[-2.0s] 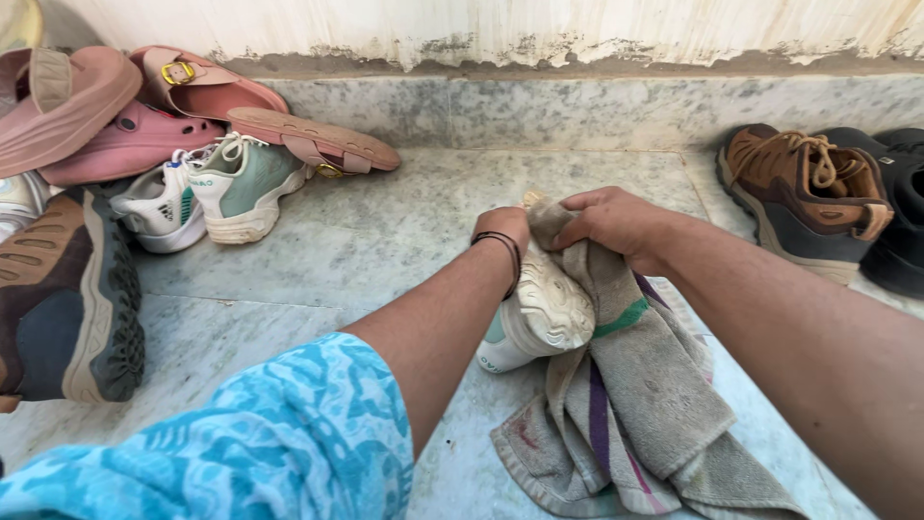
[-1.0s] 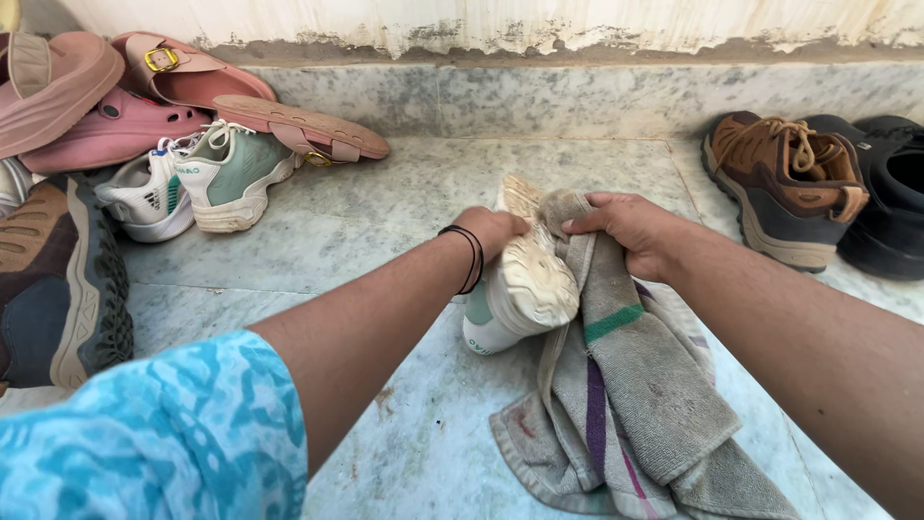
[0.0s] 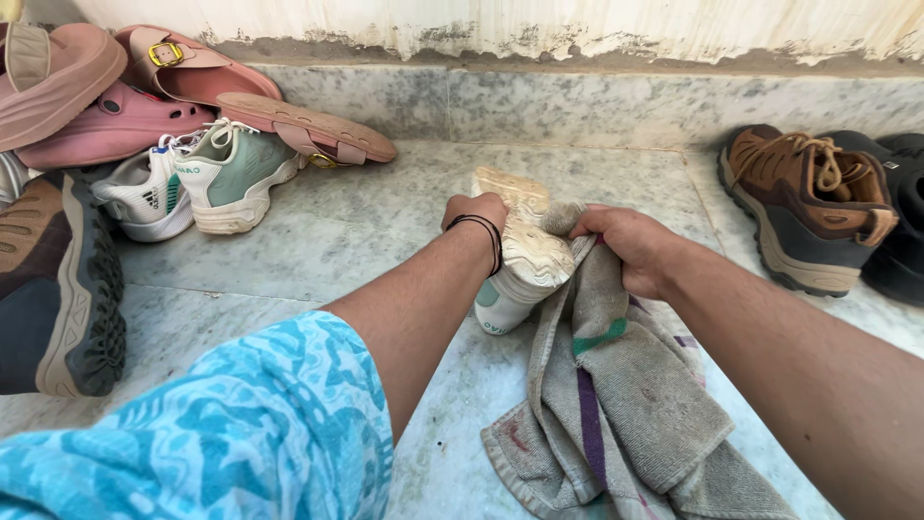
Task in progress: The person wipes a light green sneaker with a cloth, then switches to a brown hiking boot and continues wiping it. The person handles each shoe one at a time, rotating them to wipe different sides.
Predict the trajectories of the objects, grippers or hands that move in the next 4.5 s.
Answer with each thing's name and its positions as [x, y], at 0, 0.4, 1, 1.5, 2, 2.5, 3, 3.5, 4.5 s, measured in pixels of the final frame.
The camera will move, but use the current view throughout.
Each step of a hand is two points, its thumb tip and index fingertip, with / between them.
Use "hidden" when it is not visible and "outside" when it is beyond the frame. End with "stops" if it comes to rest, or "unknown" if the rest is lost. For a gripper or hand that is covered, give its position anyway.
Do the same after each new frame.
light green and white sneaker: [520, 253] [513, 266] [500, 271] [519, 285] [518, 274] [517, 266] [520, 251] [502, 153] [499, 178]
grey striped cloth: [614, 378] [628, 393] [608, 381] [613, 383] [660, 431] [650, 415] stops
left hand: [500, 207]/[481, 213] [469, 216]/[447, 233] [486, 210]/[471, 225] [513, 201]/[488, 218] [509, 218]/[477, 239] [503, 212]/[483, 225] [504, 216]/[476, 204] [431, 178]/[432, 194] [459, 213]/[454, 201]
right hand: [573, 228]/[565, 226] [584, 251]/[587, 258] [573, 250]/[555, 258] [531, 238]/[507, 233] [645, 321]/[636, 324] [569, 240]/[585, 245] [483, 243]/[504, 238] [488, 205]/[521, 180] [487, 250]/[542, 208]

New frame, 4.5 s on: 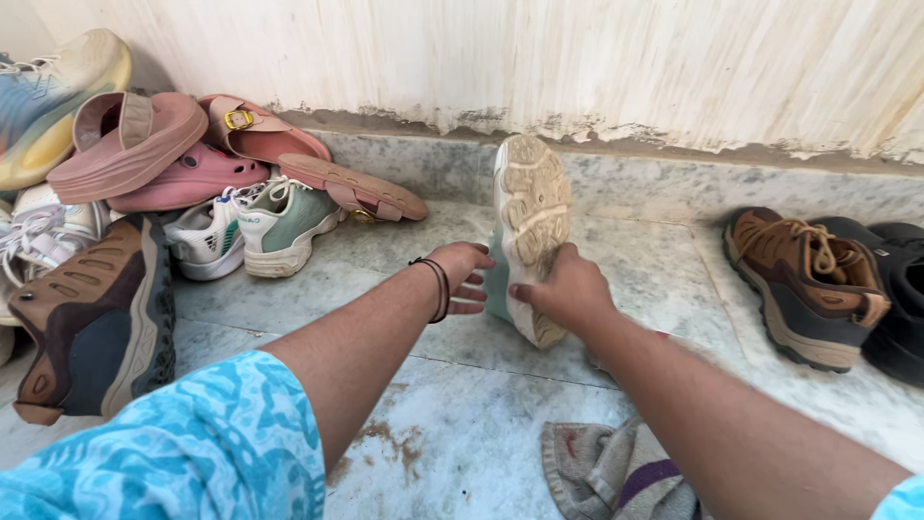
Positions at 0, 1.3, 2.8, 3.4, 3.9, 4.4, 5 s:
light green and white sneaker: [528, 234] [481, 242] [752, 236] outside outside [824, 257] [678, 264]
left hand: [492, 262]/[486, 250] [476, 277]/[473, 282] [677, 227]/[657, 236] [798, 217]/[768, 219] [785, 221]/[749, 223] [732, 257]/[713, 256] [689, 182]/[662, 144]
right hand: [515, 296]/[564, 262] [503, 278]/[524, 250] [702, 230]/[688, 244] [841, 200]/[837, 219] [813, 232]/[808, 246] [791, 253]/[778, 247] [712, 200]/[725, 157]

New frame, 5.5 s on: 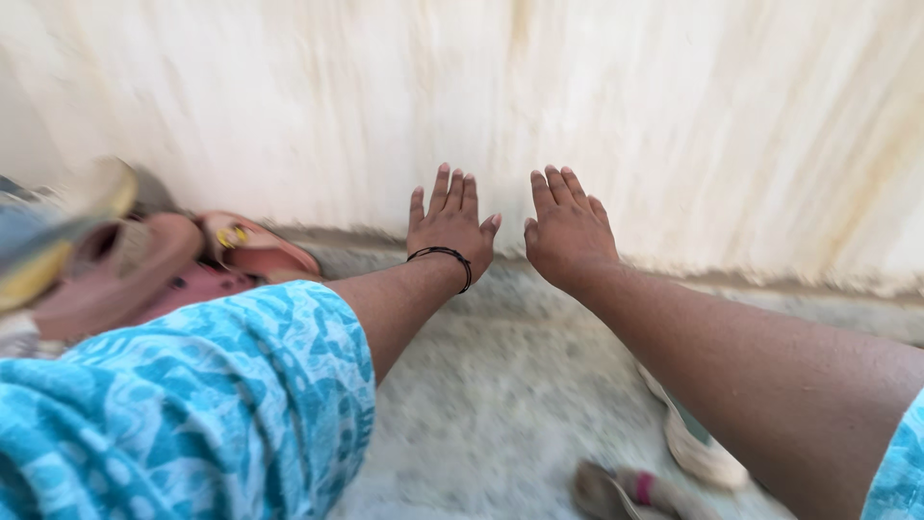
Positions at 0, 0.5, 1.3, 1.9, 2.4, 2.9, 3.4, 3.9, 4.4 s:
grey striped cloth: [635, 494] [635, 494] [635, 494] [635, 494] [635, 494] [635, 494] [635, 494] outside outside
brown hiking boot: hidden hidden [175, 436] [184, 432] [208, 406] [351, 380] [497, 432] [524, 423] [507, 438]
left hand: [494, 215]/[467, 175] [305, 181]/[275, 139] [79, 337]/[76, 326] [187, 377]/[178, 381] [218, 318]/[203, 324] [385, 309]/[380, 311] [555, 379]/[533, 377] [561, 415]/[556, 380] [552, 432]/[550, 397]
right hand: [532, 225]/[540, 175] [339, 190]/[337, 136] [104, 324]/[91, 293] [178, 353]/[193, 345] [200, 309]/[213, 326] [382, 284]/[400, 288] [555, 373]/[554, 365] [657, 499]/[655, 437] [599, 372]/[593, 373]

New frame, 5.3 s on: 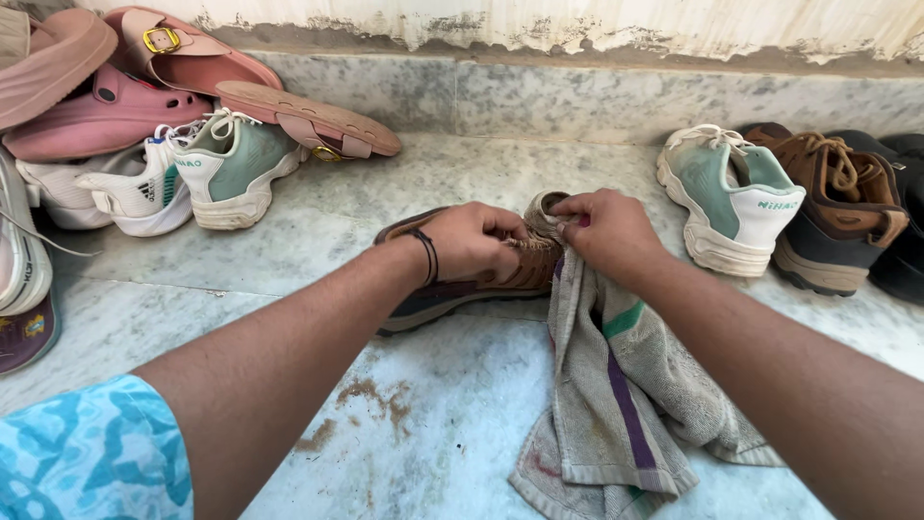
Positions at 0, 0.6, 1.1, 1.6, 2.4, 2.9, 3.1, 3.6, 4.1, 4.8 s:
grey striped cloth: [621, 368] [619, 389] [636, 398] [543, 420] [304, 447] [287, 385] [219, 415] [297, 322] [156, 444] outside
brown hiking boot: [474, 274] [464, 282] [506, 248] [505, 211] [495, 229] stops
left hand: [508, 268]/[518, 259] [466, 253]/[449, 242] [493, 264]/[505, 227] [420, 236]/[413, 213] [255, 325]/[244, 285] [215, 325]/[222, 319] [161, 334]/[156, 300] [260, 328]/[255, 283] [133, 369]/[140, 371] outside
right hand: [560, 231]/[546, 210] [554, 248]/[545, 224] [581, 296]/[615, 202] [514, 360]/[540, 276] [312, 368]/[312, 294] [318, 405]/[326, 287] [250, 382]/[237, 329] [370, 302]/[377, 259] [198, 409]/[230, 390] [2, 196]/[44, 232]

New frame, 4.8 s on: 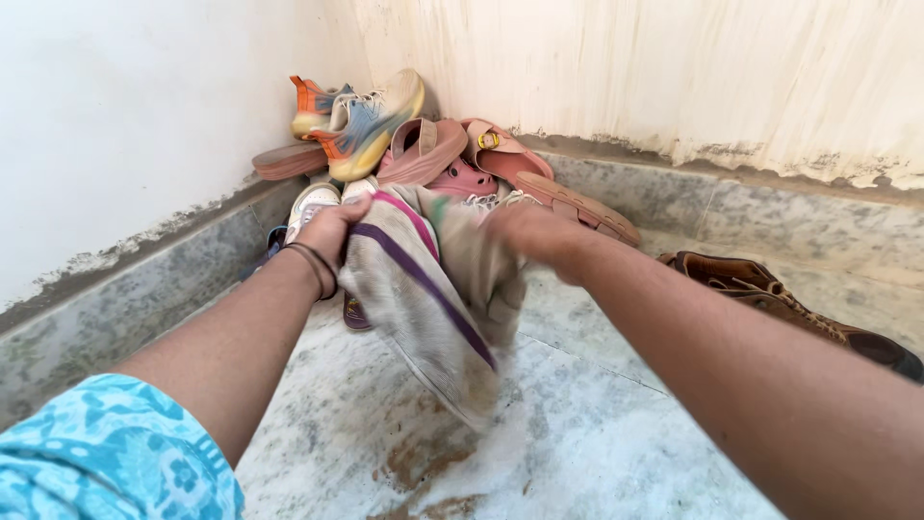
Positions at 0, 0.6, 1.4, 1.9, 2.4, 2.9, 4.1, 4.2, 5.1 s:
grey striped cloth: [433, 289] [492, 248] [827, 389] [846, 417] [816, 401] [804, 430] outside outside [827, 380]
brown hiking boot: [780, 303] [780, 303] [780, 303] [772, 310] [712, 321] [717, 334] [712, 330] [711, 329] [692, 333]
left hand: [372, 196]/[387, 209] [438, 155]/[435, 154] [748, 236]/[727, 245] [779, 299]/[749, 288] [728, 272]/[673, 288] [730, 261]/[692, 284] [725, 273]/[680, 282] [722, 276]/[680, 286] [719, 277]/[697, 289]
right hand: [481, 217]/[481, 239] [564, 151]/[544, 169] [846, 267]/[831, 279] [895, 320]/outside [805, 306]/[818, 255] [763, 325]/[770, 285] [904, 348]/[906, 327] [884, 311]/outside [794, 306]/[814, 267]

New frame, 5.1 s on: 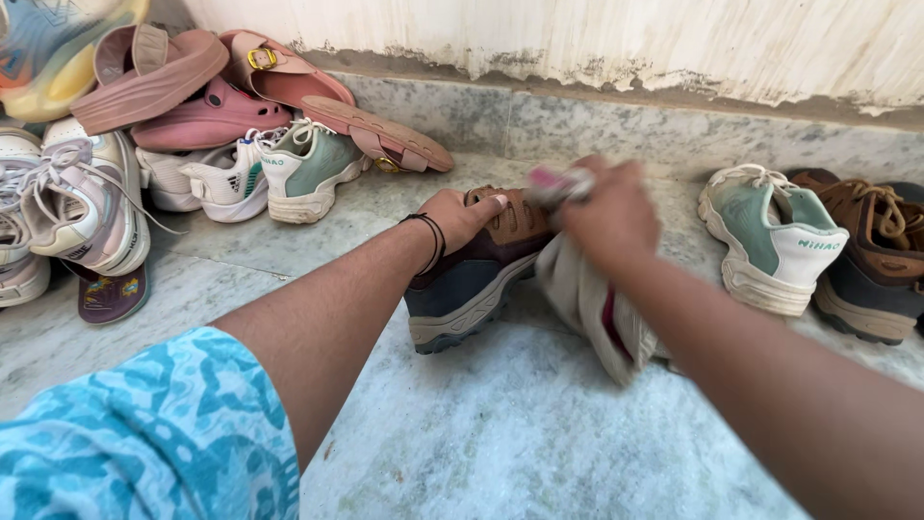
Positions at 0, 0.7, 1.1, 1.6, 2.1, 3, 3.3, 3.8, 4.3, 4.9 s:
grey striped cloth: [595, 289] [565, 326] [581, 284] [552, 325] [572, 300] [598, 285] [592, 292] [548, 328] [560, 316] [546, 358]
brown hiking boot: [476, 267] [471, 275] [470, 274] [465, 277] [470, 274] [487, 271] [485, 269] [465, 266] [480, 287] [456, 262]
left hand: [502, 203]/[489, 219] [481, 168]/[466, 211] [477, 173]/[462, 210] [475, 166]/[461, 206] [502, 186]/[461, 217] [515, 235]/[497, 230] [512, 215]/[489, 227] [461, 180]/[434, 220] [504, 187]/[496, 241] [434, 181]/[454, 226]
right hand: [563, 222]/[578, 180] [501, 261]/[489, 227] [542, 195]/[558, 170] [513, 266]/[491, 235] [543, 205]/[554, 181] [586, 197]/[597, 181] [572, 204]/[582, 180] [488, 268]/[478, 241] [523, 223]/[527, 196] [488, 309]/[465, 288]

